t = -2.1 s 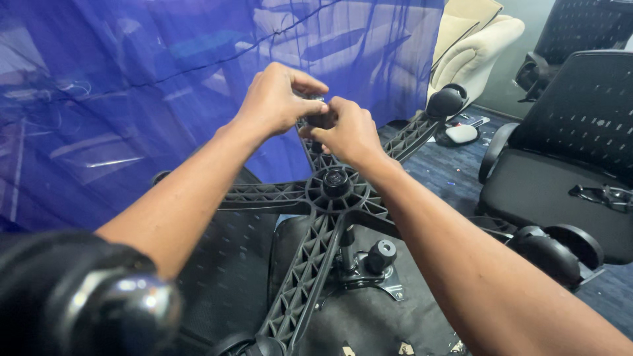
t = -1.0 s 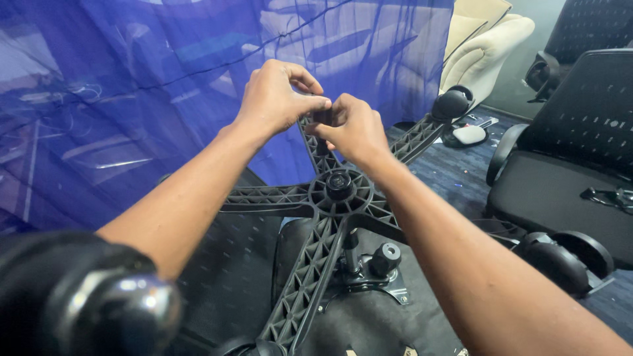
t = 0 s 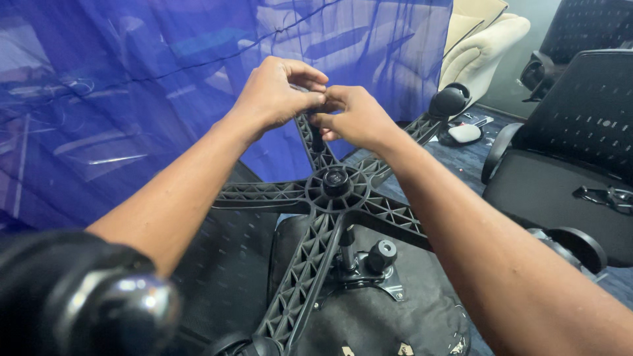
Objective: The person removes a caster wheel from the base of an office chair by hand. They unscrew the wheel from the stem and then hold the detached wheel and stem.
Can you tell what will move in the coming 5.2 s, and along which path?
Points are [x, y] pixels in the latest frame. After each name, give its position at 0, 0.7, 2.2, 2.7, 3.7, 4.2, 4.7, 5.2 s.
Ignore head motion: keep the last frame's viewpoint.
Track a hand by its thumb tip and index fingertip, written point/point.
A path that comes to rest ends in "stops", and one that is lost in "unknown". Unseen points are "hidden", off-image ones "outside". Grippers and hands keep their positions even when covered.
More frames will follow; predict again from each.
black-handled screwdriver: [318, 127] [318, 127] [318, 186] [314, 177] [310, 184] [308, 184] [312, 183] [314, 177]
left hand: [319, 99]/[323, 81] [302, 115]/[304, 98] [318, 208]/[310, 193] [315, 177]/[319, 165] [316, 165]/[311, 151] [316, 161]/[315, 149] [316, 172]/[322, 158] [307, 159]/[324, 154]
right hand: [309, 118]/[309, 106] [314, 112]/[319, 80] [318, 140]/[319, 135] [315, 132]/[316, 114] [295, 138]/[329, 137] [290, 139]/[322, 134] [305, 137]/[321, 130] [316, 138]/[306, 124]

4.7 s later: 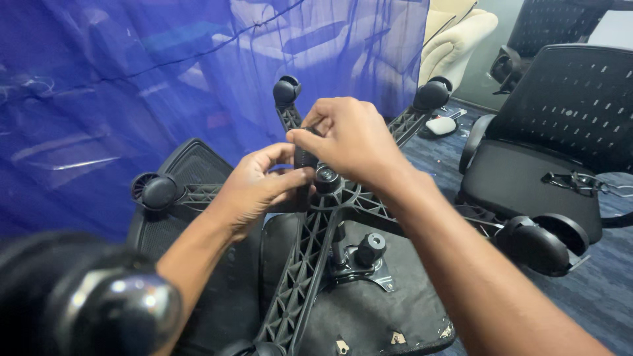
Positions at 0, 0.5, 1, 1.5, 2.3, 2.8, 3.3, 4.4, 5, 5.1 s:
left hand: [308, 172]/[313, 158] [298, 160]/[315, 154] [296, 162]/[300, 158] [306, 184]/[303, 155] [298, 180]/[305, 164] [301, 180]/[303, 167] [309, 185]/[305, 164] [304, 192]/[312, 172] [305, 202]/[317, 180] [307, 199]/[313, 177]
right hand: [296, 137]/[311, 129] [308, 138]/[296, 124] [297, 142]/[293, 134] [290, 154]/[310, 157] [304, 157]/[291, 137] [302, 155]/[291, 137] [285, 157]/[307, 147] [286, 149]/[303, 128] [292, 156]/[292, 142] [290, 155]/[303, 138]

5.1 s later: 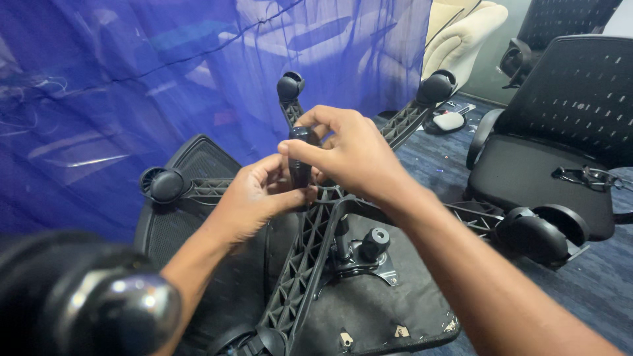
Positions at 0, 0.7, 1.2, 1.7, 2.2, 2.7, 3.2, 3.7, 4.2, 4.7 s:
black-handled screwdriver: [301, 177] [300, 177] [302, 183] [306, 184] [306, 183] [302, 178] [298, 176] [316, 111] [322, 108] [326, 106]
left hand: [306, 193]/[312, 171] [306, 196]/[312, 171] [297, 189]/[314, 171] [294, 184]/[299, 165] [296, 182]/[296, 163] [298, 187]/[303, 168] [299, 192]/[300, 167] [317, 151]/[319, 143] [327, 145]/[330, 141] [327, 138]/[332, 139]
right hand: [288, 149]/[301, 132] [285, 153]/[309, 134] [299, 155]/[288, 137] [288, 159]/[306, 134] [294, 169]/[310, 145] [300, 155]/[298, 127] [289, 159]/[288, 129] [308, 72]/[306, 35] [316, 76]/[310, 36] [322, 70]/[316, 25]

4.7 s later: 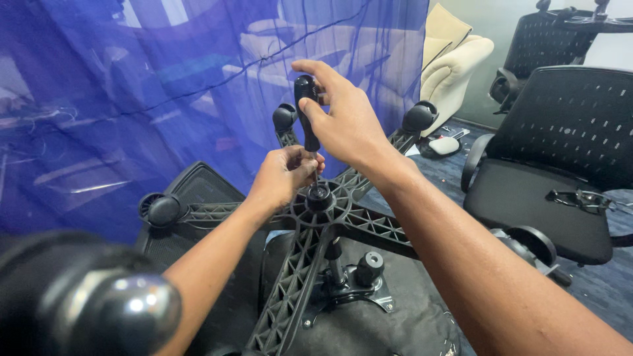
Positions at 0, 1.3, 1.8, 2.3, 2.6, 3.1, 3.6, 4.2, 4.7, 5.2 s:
black-handled screwdriver: [311, 133] [300, 124] [298, 125] [297, 126] [294, 127] [289, 128] stops
left hand: [314, 162]/[319, 163] [288, 81]/[293, 73] [288, 84]/[292, 66] [283, 90]/[286, 67] [278, 91]/[286, 79] [274, 91]/[276, 80] [273, 97]/[275, 86] [273, 94]/[273, 80] [272, 92]/[273, 88] [277, 90]/[279, 81]
right hand: [304, 103]/[298, 64] [291, 132]/[296, 111] [285, 132]/[293, 122] [287, 143]/[288, 131] [289, 148]/[294, 134] [285, 145]/[289, 132] [290, 150]/[292, 137] [287, 157]/[291, 146] [290, 158]/[297, 148] [287, 154]/[289, 148]

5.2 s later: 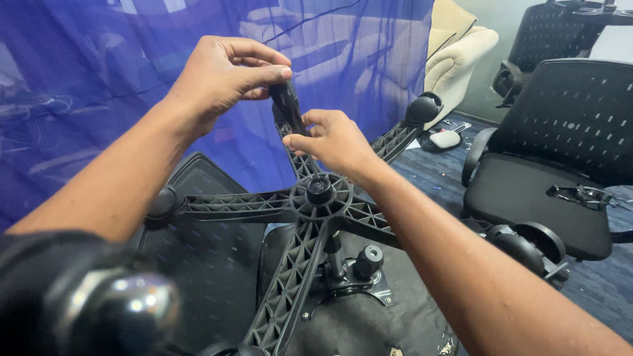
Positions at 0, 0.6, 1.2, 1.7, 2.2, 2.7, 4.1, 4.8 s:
left hand: [283, 75]/[285, 65] [278, 76]/[277, 66] [285, 79]/[288, 70] [279, 80]/[280, 66] [277, 85]/[286, 56] [279, 71]/[281, 63] [272, 70]/[280, 50] [267, 78]/[283, 62]
right hand: [292, 142]/[294, 136] [290, 141]/[298, 125] [292, 144]/[297, 134] [292, 144]/[293, 134] [286, 147]/[291, 141] [287, 140]/[298, 130] [286, 132]/[297, 123] [282, 143]/[284, 136]

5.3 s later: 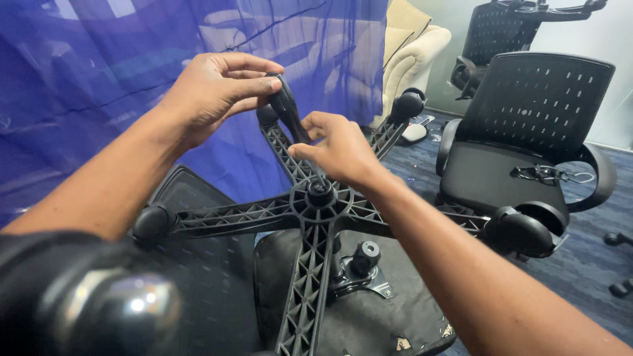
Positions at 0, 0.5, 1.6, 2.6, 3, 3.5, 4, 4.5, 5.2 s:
left hand: [273, 84]/[279, 70] [274, 93]/[286, 70] [286, 96]/[286, 67] [288, 103]/[297, 85] [290, 105]/[298, 89] [271, 103]/[294, 81] [274, 92]/[289, 74] stops
right hand: [294, 154]/[303, 138] [289, 141]/[298, 128] [290, 147]/[292, 129] [287, 154]/[292, 133] [293, 157]/[297, 144] [283, 140]/[292, 128] [284, 142]/[282, 129] [284, 139]/[279, 121] [285, 137]/[283, 117]

